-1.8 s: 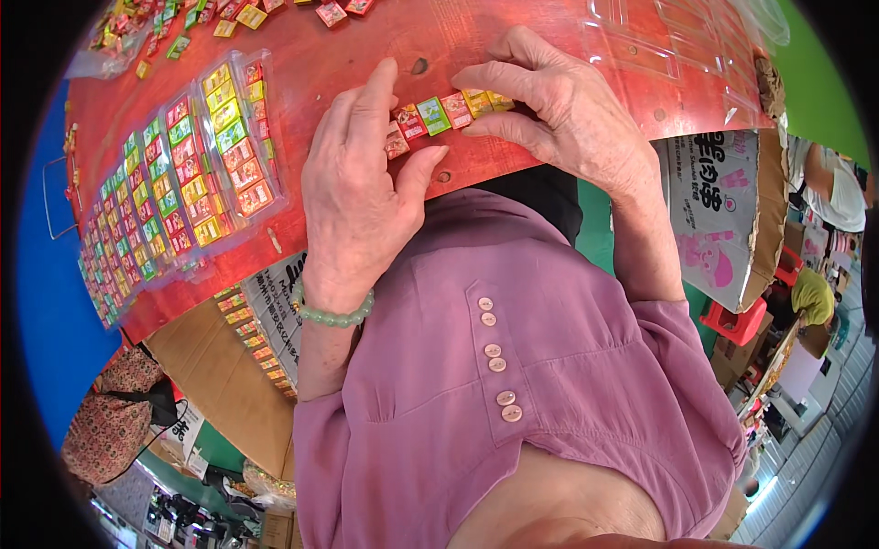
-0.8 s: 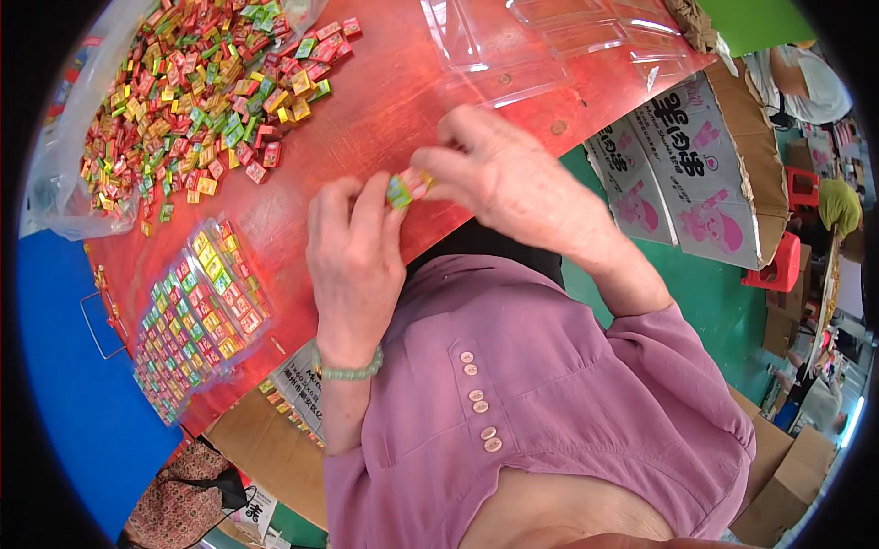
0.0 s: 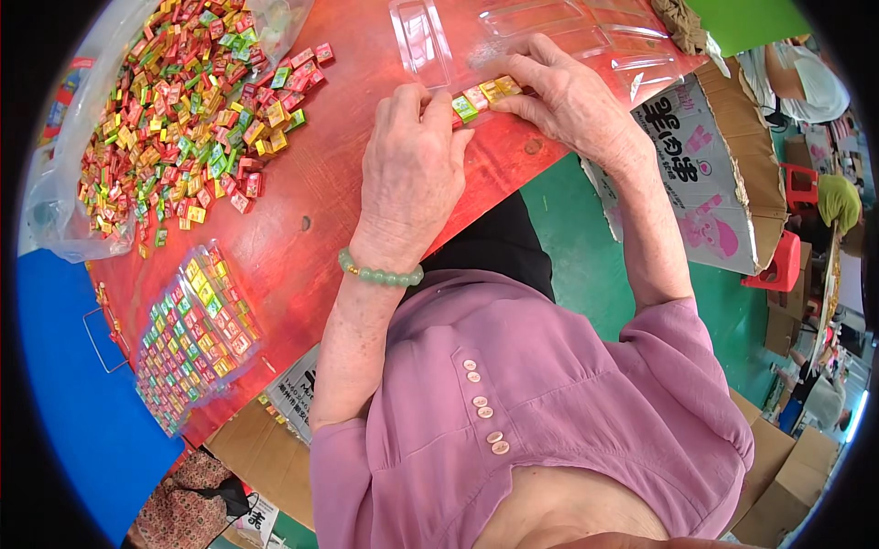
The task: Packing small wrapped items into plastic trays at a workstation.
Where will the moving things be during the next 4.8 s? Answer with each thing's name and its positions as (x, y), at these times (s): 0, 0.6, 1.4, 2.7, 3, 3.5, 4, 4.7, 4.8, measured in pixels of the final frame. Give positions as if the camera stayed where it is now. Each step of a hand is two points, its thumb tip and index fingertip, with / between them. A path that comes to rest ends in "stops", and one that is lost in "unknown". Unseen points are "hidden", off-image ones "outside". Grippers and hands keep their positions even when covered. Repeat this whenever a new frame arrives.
row of multicolored wrapped candies: (470, 103) (477, 101) (478, 101) (314, 272) (255, 304) (204, 309) (206, 301) (208, 310) (208, 310)
clear plastic tray: (475, 96) (477, 101) (479, 100) (320, 267) (260, 298) (205, 307) (207, 300) (208, 310) (208, 310)
left hand: (465, 136)/(449, 103) (478, 171)/(449, 107) (485, 172)/(460, 103) (355, 272)/(309, 241) (299, 292)/(252, 271) (240, 298)/(198, 297) (252, 289)/(206, 278) (310, 200)/(290, 176) (314, 206)/(303, 193)
right hand: (501, 106)/(492, 71) (514, 132)/(520, 84) (518, 130)/(524, 82) (374, 227)/(345, 207) (324, 240)/(295, 212) (336, 240)/(320, 227) (322, 186)/(305, 170) (318, 141)/(310, 127) (324, 142)/(322, 131)

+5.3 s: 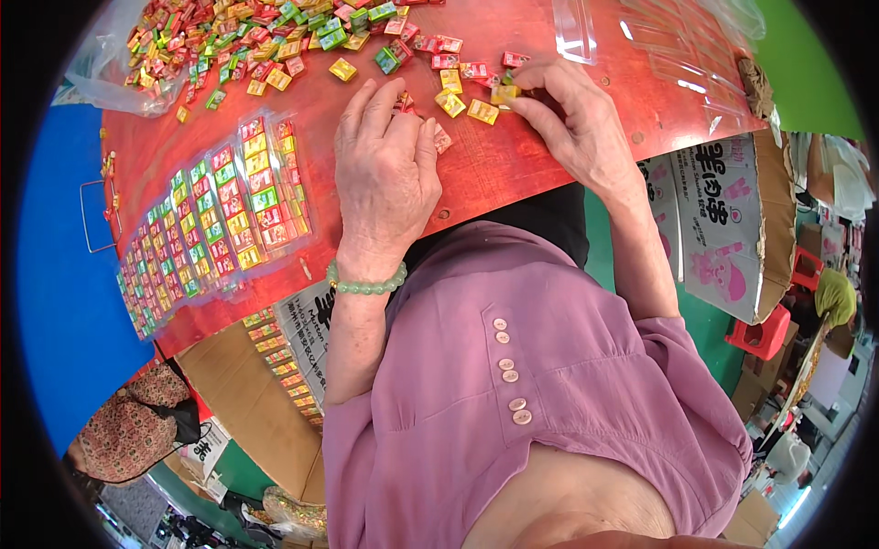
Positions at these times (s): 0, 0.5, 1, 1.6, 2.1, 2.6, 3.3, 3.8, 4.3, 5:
row of yellow and red candies: hidden hidden hidden hidden hidden hidden (521, 119) (521, 121) (517, 122) (504, 128)
left hand: (430, 126)/(415, 124) (455, 147)/(440, 104) (455, 119)/(449, 87) (490, 156)/(487, 121) (543, 147)/(539, 124) (523, 140)/(515, 111) (508, 145)/(504, 101) (492, 150)/(491, 111) (443, 136)/(431, 99) (463, 131)/(459, 104)
right hand: (514, 101)/(520, 87) (515, 151)/(523, 130) (547, 141)/(561, 128) (580, 132)/(593, 127) (565, 133)/(568, 97) (566, 127)/(580, 101) (554, 124)/(559, 96) (543, 146)/(536, 100) (543, 147)/(538, 108) (518, 146)/(515, 106)

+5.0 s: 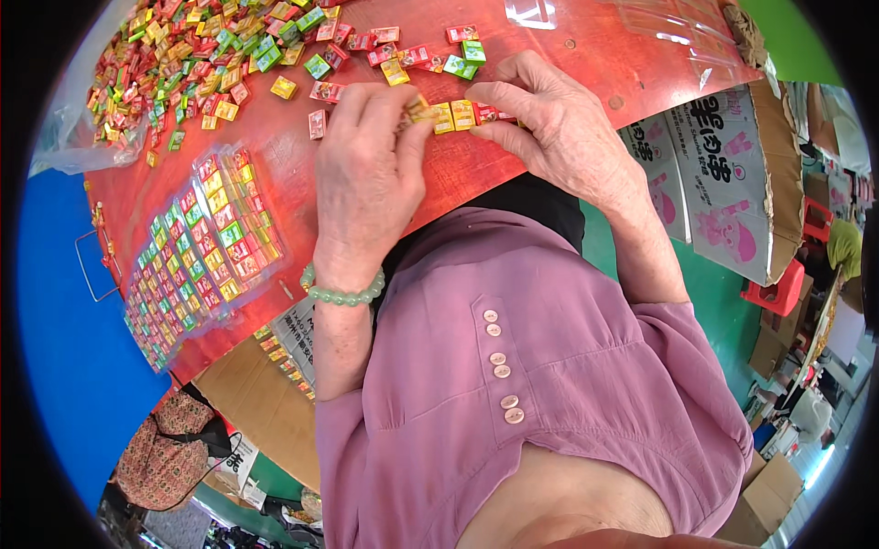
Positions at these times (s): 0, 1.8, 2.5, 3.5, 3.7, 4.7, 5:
row of yellow and red candies: (463, 115) (469, 125) (517, 60) (506, 106) (507, 105) (509, 99) (500, 19)
clear plastic tray: (530, 12) (530, 12) (530, 12) outside (484, 5) (490, 12) (490, 12)
left hand: (420, 126)/(409, 98) (439, 149)/(433, 119) (486, 79)/(478, 59) (479, 136)/(469, 96) (477, 134)/(468, 92) (486, 121)/(480, 85) (476, 37)/(461, 17)
right hand: (483, 131)/(472, 89) (482, 143)/(478, 104) (531, 81)/(528, 39) (532, 33)/(534, 19) (545, 27)/(532, 14) (536, 114)/(536, 76) (525, 31)/(533, 3)

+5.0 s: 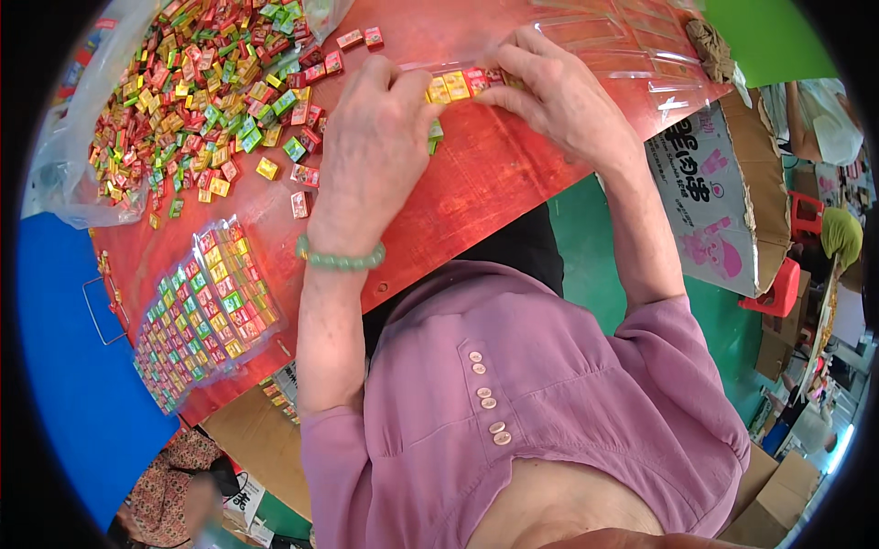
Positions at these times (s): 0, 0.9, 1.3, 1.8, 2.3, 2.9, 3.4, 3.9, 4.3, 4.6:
row of yellow and red candies: (456, 86) (446, 75) (447, 73) (445, 75) (450, 78) (452, 80) (365, 118) (310, 268) (278, 274) (280, 263)
clear plastic tray: (450, 74) (450, 74) (448, 75) (446, 75) (453, 76) (464, 72) (385, 100) (316, 262) (281, 271) (283, 260)
left hand: (434, 107)/(419, 90) (411, 93)/(402, 73) (413, 94)/(407, 76) (409, 97)/(402, 70) (398, 87)/(389, 66) (421, 70)/(408, 61) (335, 119)/(320, 92) (357, 331)/(290, 302) (355, 350)/(297, 315) (353, 358)/(298, 318)
right hand: (480, 96)/(487, 65) (491, 78)/(485, 55) (491, 97)/(487, 58) (455, 138)/(452, 61) (488, 110)/(506, 41) (520, 90)/(517, 52) (484, 68)/(467, 47) (333, 175)/(312, 159) (262, 198)/(259, 186) (258, 199)/(255, 183)

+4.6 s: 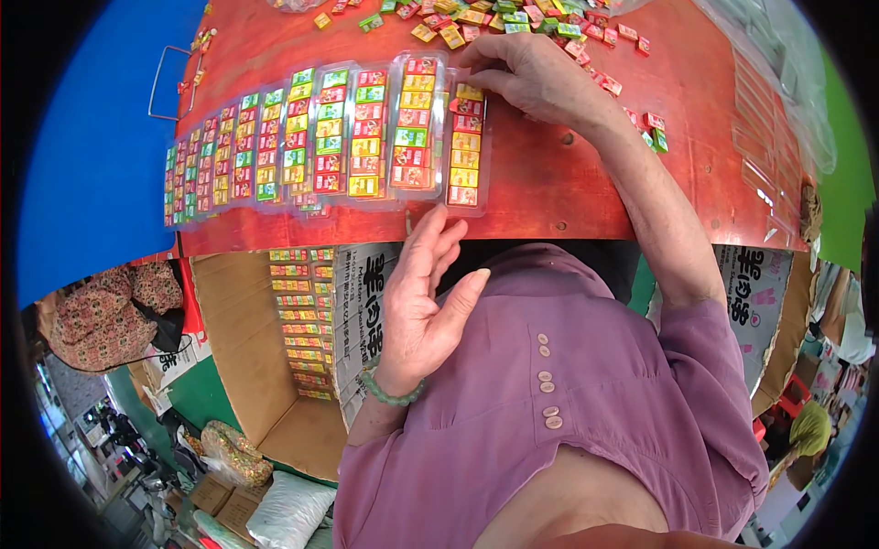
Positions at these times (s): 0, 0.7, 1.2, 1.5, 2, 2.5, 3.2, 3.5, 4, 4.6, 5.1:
handful of wrapped candies: hidden hidden hidden hidden hidden (520, 9) (614, 109) (613, 108) (613, 108) (613, 108) (624, 112)
left hand: (473, 276)/(439, 205) (568, 216)/(571, 175) (589, 151)/(595, 119) (594, 166)/(586, 144) (594, 184)/(592, 140) (600, 192)/(600, 149) (604, 191)/(601, 149) (602, 196)/(600, 152) (606, 200)/(604, 153) (603, 189)/(603, 148) (600, 181)/(598, 142)
right hand: (464, 77)/(462, 64) (601, 115)/(598, 96) (647, 133)/(641, 113) (650, 160)/(650, 134) (642, 140)/(652, 112) (480, 22)/outside (593, 77)/(585, 55) (558, 46)/(549, 23) outside (537, 23)/(533, 17) (625, 116)/(618, 95)

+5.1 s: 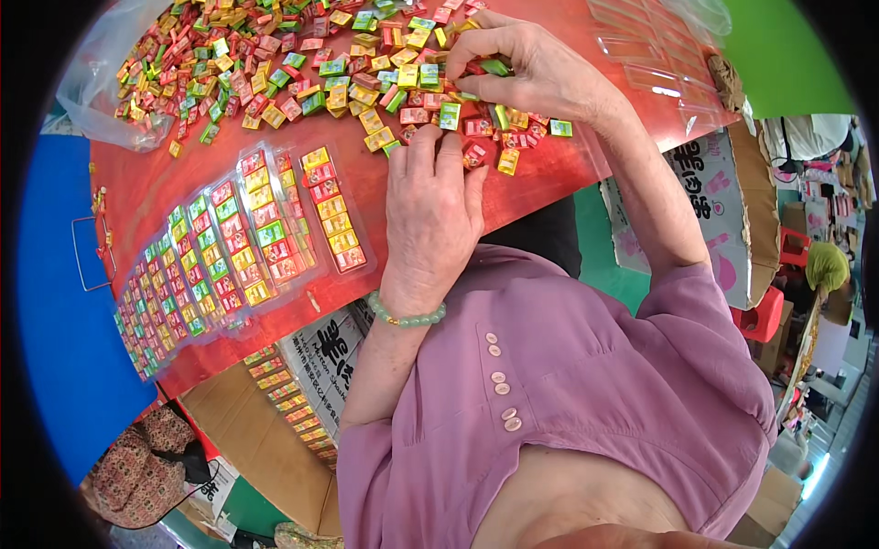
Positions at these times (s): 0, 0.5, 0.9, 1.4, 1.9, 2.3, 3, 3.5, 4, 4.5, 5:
green wrapped candy: (560, 128) (560, 128) (560, 128) (551, 130) (543, 133) (534, 142) (519, 163) (519, 159) (532, 156) stops
yellow wrapped candy: hidden hidden hidden (476, 148) (476, 148) (476, 148) (482, 161) (480, 171) (474, 188) stops
left hand: (477, 171)/(456, 135) (471, 162)/(447, 132) (461, 160)/(442, 122) (453, 170)/(439, 132) (463, 170)/(446, 135) (466, 174)/(457, 138) (476, 171)/(470, 137) (474, 169)/(465, 143) (470, 194)/(457, 174) (463, 201)/(456, 170) (462, 198)/(453, 167)
right hand: (470, 95)/(455, 78) (474, 148)/(475, 65) (471, 95)/(469, 58) (543, 114)/(528, 91) (547, 128)/(541, 103) (530, 151)/(533, 131) (504, 177)/(514, 150) (500, 175)/(510, 143) (512, 175)/(518, 144) (524, 128)/(524, 98) (511, 133)/(514, 100)

